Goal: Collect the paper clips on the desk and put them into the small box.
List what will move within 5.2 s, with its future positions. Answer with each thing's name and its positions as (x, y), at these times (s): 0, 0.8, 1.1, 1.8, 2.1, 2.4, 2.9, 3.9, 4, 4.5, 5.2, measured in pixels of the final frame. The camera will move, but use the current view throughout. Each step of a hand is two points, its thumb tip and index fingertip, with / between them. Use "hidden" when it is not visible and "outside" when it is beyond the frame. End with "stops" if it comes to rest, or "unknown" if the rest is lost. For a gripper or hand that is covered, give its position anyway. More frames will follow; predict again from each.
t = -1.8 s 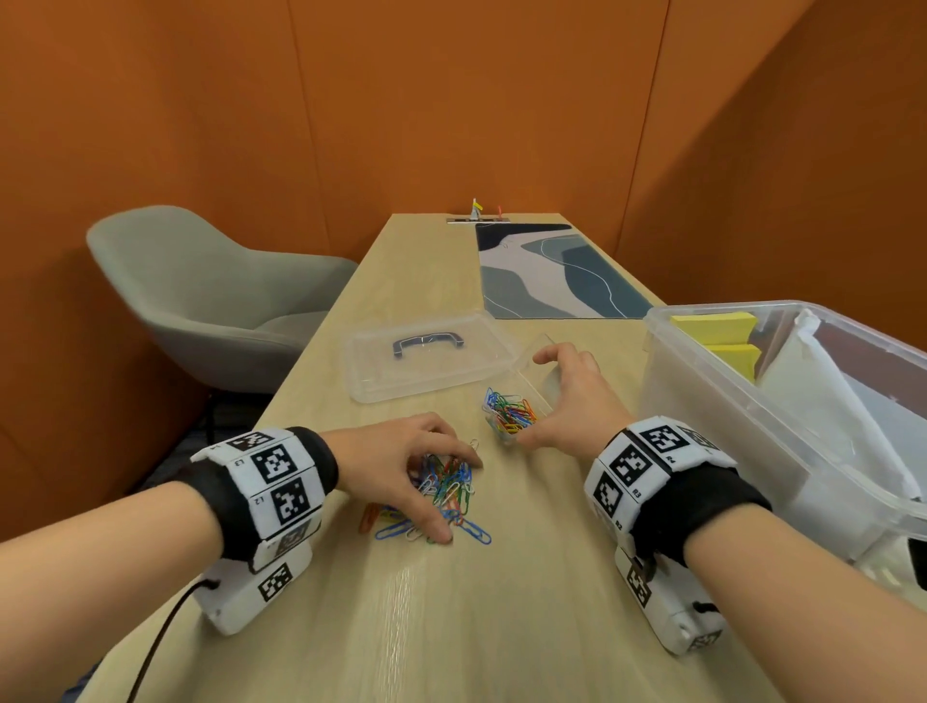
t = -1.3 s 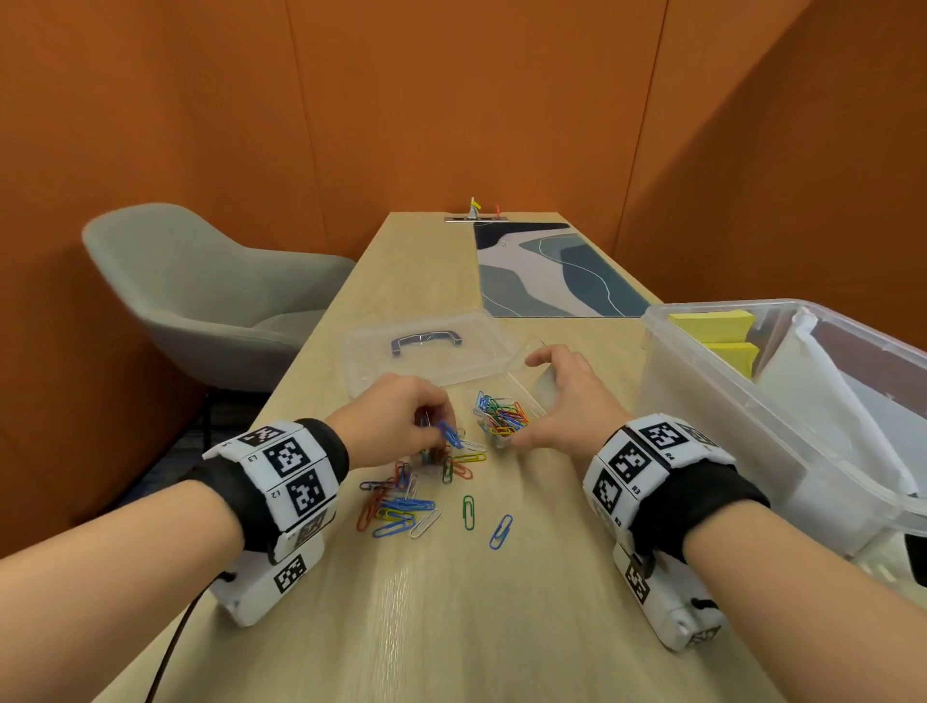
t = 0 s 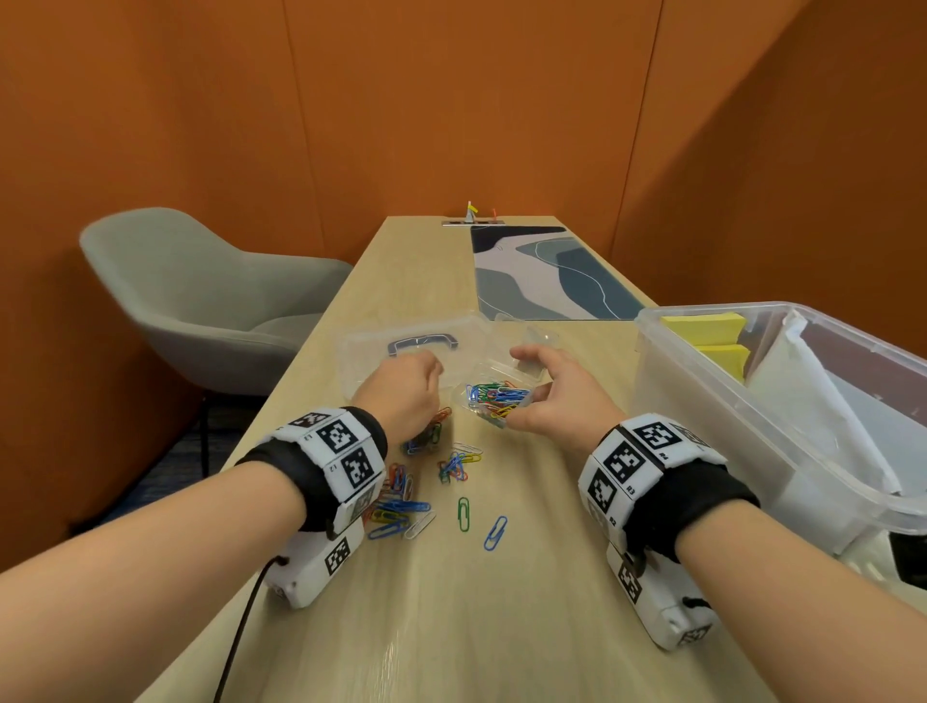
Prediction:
small clear hinged box: (505, 383) (519, 373) (523, 373) (524, 372) (522, 373) (519, 374) (504, 394) (527, 365) (526, 366) stops
bunch of colored paper clips: (427, 475) (446, 488) (424, 510) (426, 496) (424, 494) (423, 499) (405, 513) (408, 522) (406, 522) (403, 521) (407, 501)
left hand: (435, 365)/(440, 377) (498, 491)/(479, 457) (517, 498)/(502, 431) (463, 513)/(467, 499) (426, 566)/(471, 446) (439, 517)/(463, 489) (436, 410)/(443, 406) (474, 478)/(489, 429) (483, 487)/(491, 419) (448, 510)/(457, 475) (389, 472)/(349, 465)
right hand: (496, 418)/(504, 350) (492, 415)/(525, 336) (501, 415)/(532, 335) (501, 415)/(531, 335) (499, 417)/(529, 336) (497, 423)/(523, 338) (486, 443)/(501, 349) (494, 418)/(527, 324) stops

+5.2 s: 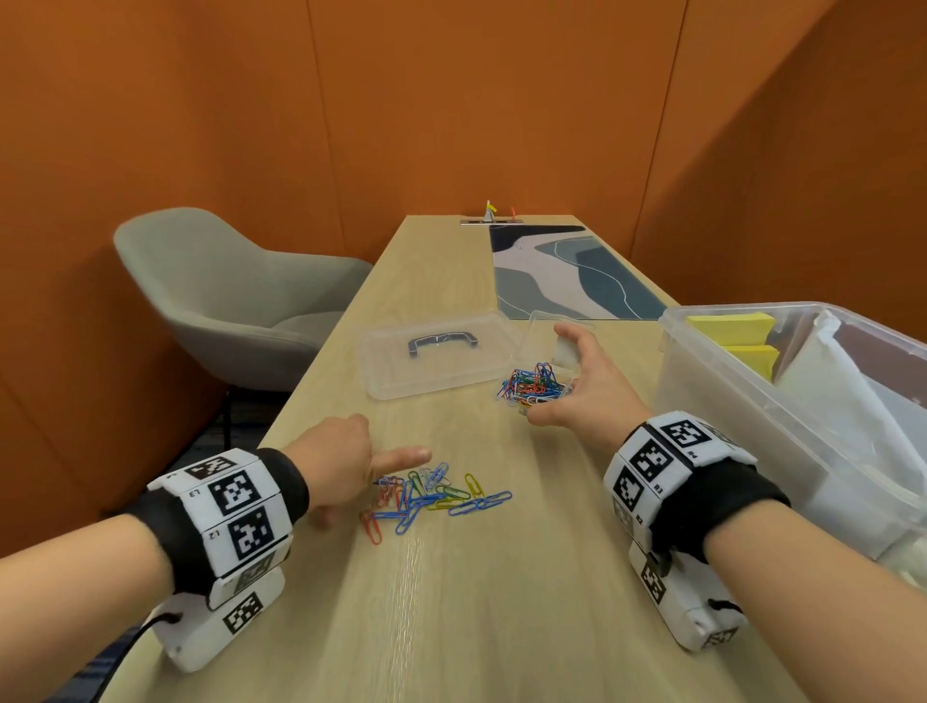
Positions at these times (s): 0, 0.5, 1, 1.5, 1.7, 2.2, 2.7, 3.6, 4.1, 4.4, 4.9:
small clear hinged box: (542, 367) (540, 369) (539, 377) (520, 401) (525, 405) (519, 380) (540, 357) (536, 359) (523, 367) (503, 396) (503, 396)
bunch of colored paper clips: (427, 496) (445, 491) (457, 483) (459, 485) (461, 488) (461, 488) (473, 483) (431, 480) (432, 472) (417, 467) (427, 479)
left hand: (411, 466)/(372, 459) (444, 539)/(433, 447) (460, 476)/(473, 468) (505, 387)/(511, 385) (511, 386)/(530, 385) (517, 399)/(546, 387) (493, 487)/(496, 443) (449, 541)/(470, 453) (435, 486)/(448, 480) (447, 394)/(459, 387) (468, 368)/(502, 359)
right hand: (522, 416)/(550, 326) (516, 422)/(543, 329) (516, 428)/(543, 338) (517, 450)/(514, 362) (514, 451)/(509, 362) (523, 435)/(517, 353) (513, 406)/(555, 316) (516, 406)/(552, 317) (514, 417)/(537, 328) (506, 447)/(508, 358) (502, 452)/(502, 354)

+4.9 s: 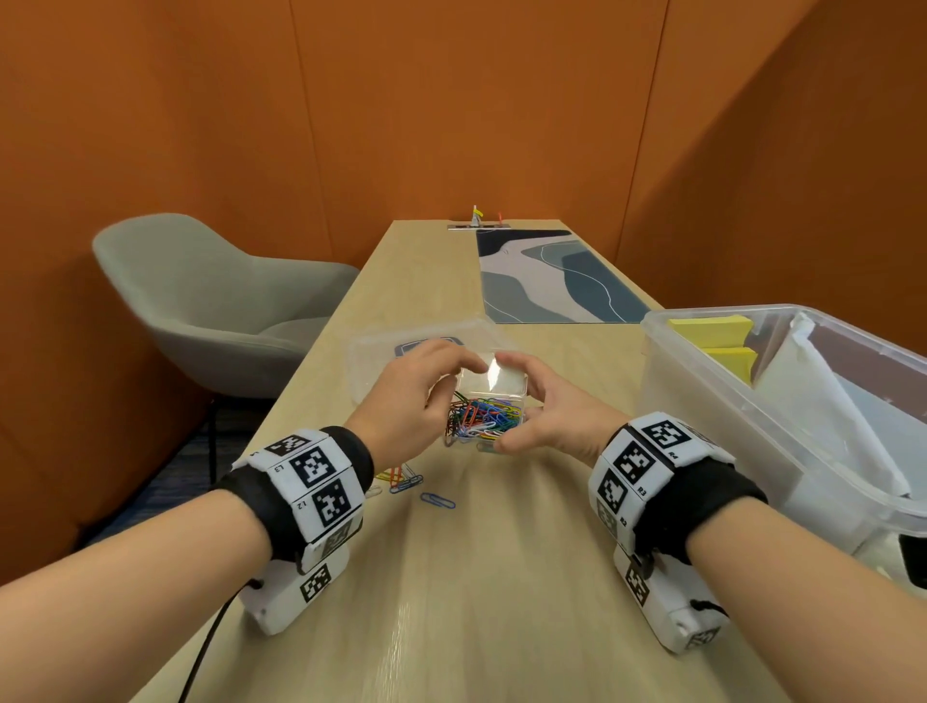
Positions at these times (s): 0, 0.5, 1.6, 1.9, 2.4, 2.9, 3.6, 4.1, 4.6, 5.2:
small clear hinged box: (488, 401) (507, 380) (498, 386) (486, 408) (493, 393) (491, 390) (493, 391) (495, 391) (497, 389) (498, 400)
bunch of colored paper clips: (406, 481) (406, 481) (433, 492) (416, 487) (422, 488) (413, 482) (438, 484) (454, 492) (446, 450) (488, 416)
left hand: (452, 374)/(486, 365) (473, 402)/(501, 344) (419, 480)/(434, 479) (432, 384)/(438, 370) (437, 396)/(430, 392) (380, 474)/(367, 477) (424, 475)/(428, 469) (450, 500)/(461, 479) (446, 455)/(447, 453) (489, 387)/(499, 382)
right hand: (488, 457)/(487, 359) (505, 428)/(514, 340) (494, 437)/(505, 348) (489, 460)/(486, 369) (492, 446)/(496, 354) (490, 441)/(498, 351) (490, 443)/(498, 352) (496, 440)/(500, 350) (495, 441)/(501, 348) (496, 442)/(498, 357)

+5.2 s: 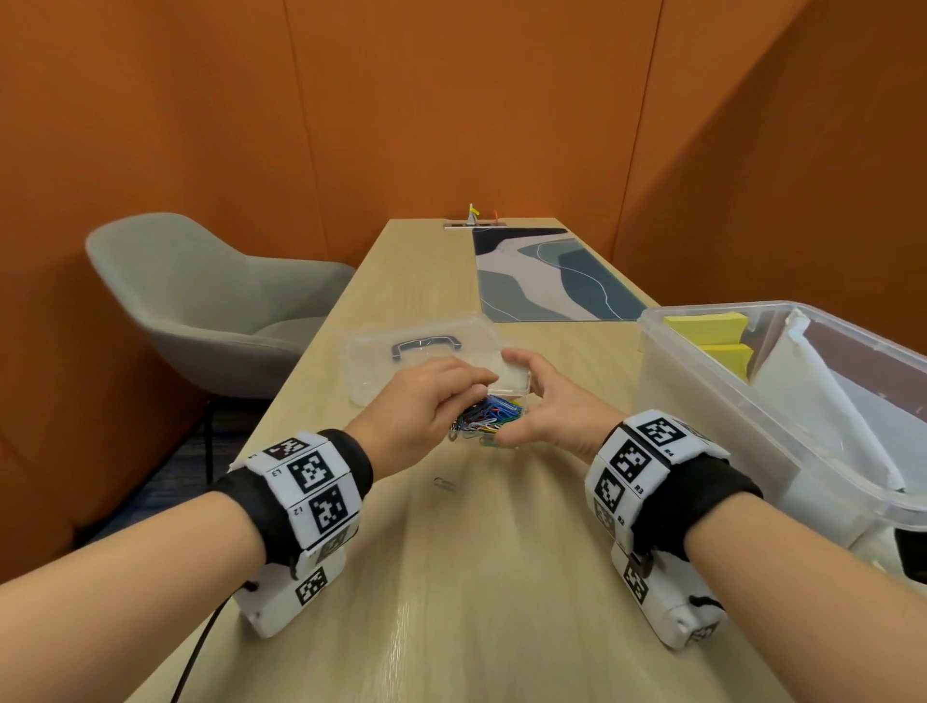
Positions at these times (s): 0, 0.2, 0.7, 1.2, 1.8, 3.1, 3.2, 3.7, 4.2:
small clear hinged box: (495, 399) (501, 379) (506, 376) (485, 406) (490, 386) (474, 376) (475, 381) (472, 380) (478, 387)
bunch of colored paper clips: (485, 415) (494, 397) (497, 391) (479, 423) (484, 402) (470, 391) (469, 390) (469, 384) (477, 390)
left hand: (486, 386)/(496, 380) (442, 372)/(449, 370) (457, 486)/(455, 484) (463, 386)/(473, 383) (471, 388)/(475, 370) (491, 401)/(463, 350) (491, 395)/(467, 355) (481, 396)/(476, 368) (491, 411)/(479, 375)
right hand: (494, 440)/(495, 355) (500, 430)/(512, 342) (497, 422)/(520, 335) (486, 452)/(487, 364) (489, 433)/(494, 349) (477, 425)/(470, 347) (478, 415)/(470, 361) (484, 383)/(473, 349) (485, 400)/(477, 367)

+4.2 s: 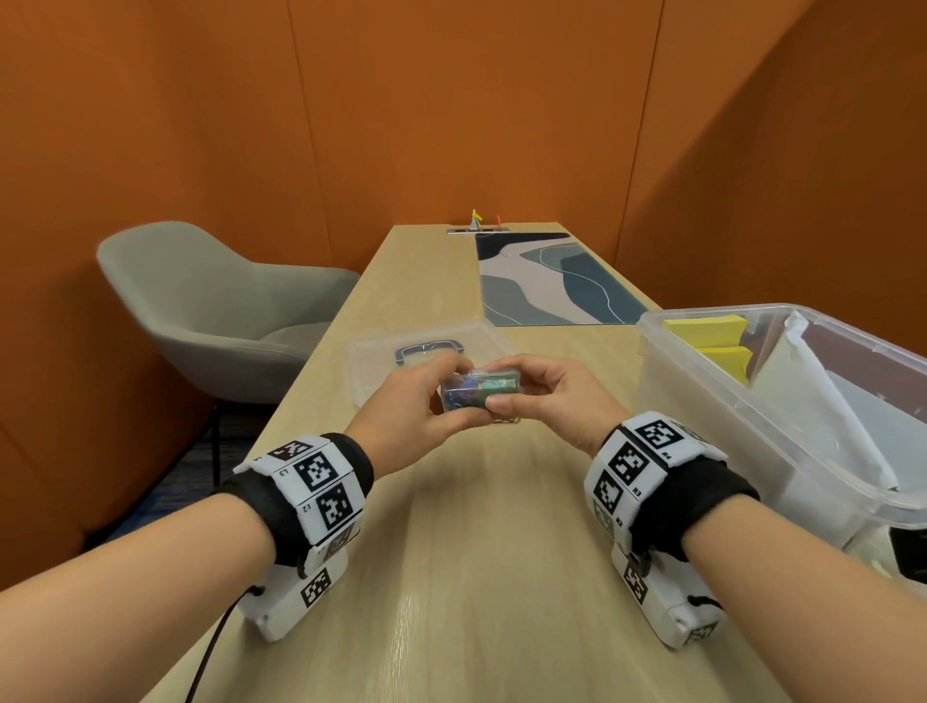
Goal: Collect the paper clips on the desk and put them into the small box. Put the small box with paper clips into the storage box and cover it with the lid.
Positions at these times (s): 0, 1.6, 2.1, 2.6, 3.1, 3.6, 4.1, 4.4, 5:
clear lid with black handle: (427, 358) (427, 358) (491, 360) (603, 363) (847, 371) (794, 375) (622, 403) (550, 353) (526, 350)
clear plastic storage box: (789, 432) (789, 432) (789, 432) (789, 432) (789, 432) (757, 463) (600, 490) (542, 442) (524, 437)

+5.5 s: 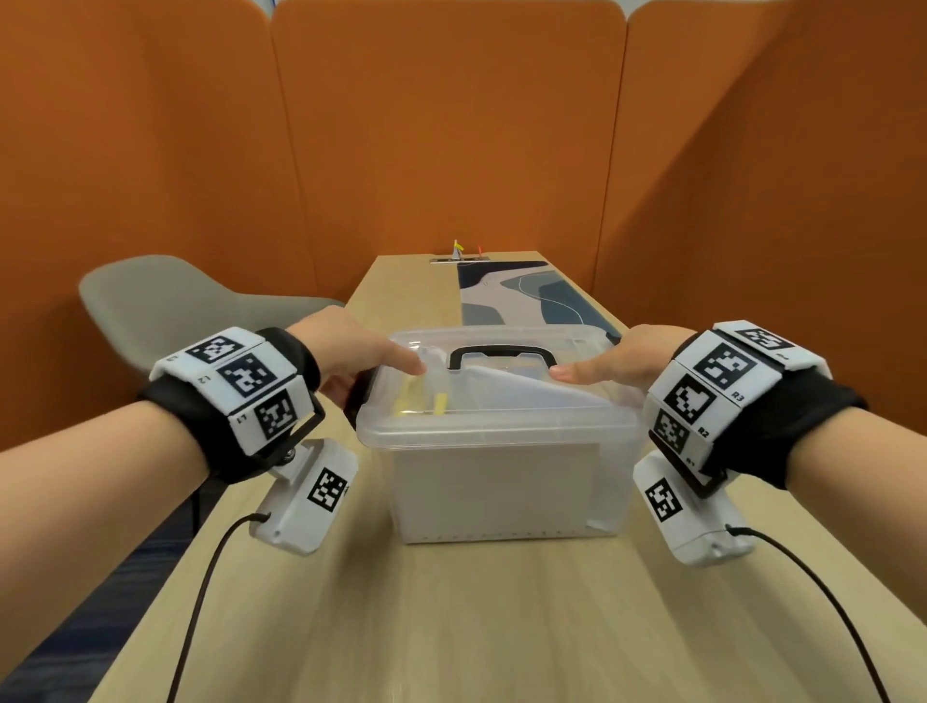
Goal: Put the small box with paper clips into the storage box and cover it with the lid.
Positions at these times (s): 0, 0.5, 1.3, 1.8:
left hand: (426, 369)/(377, 372) (454, 369)/(369, 379) (418, 403)/(370, 376) (408, 392)/(362, 383)

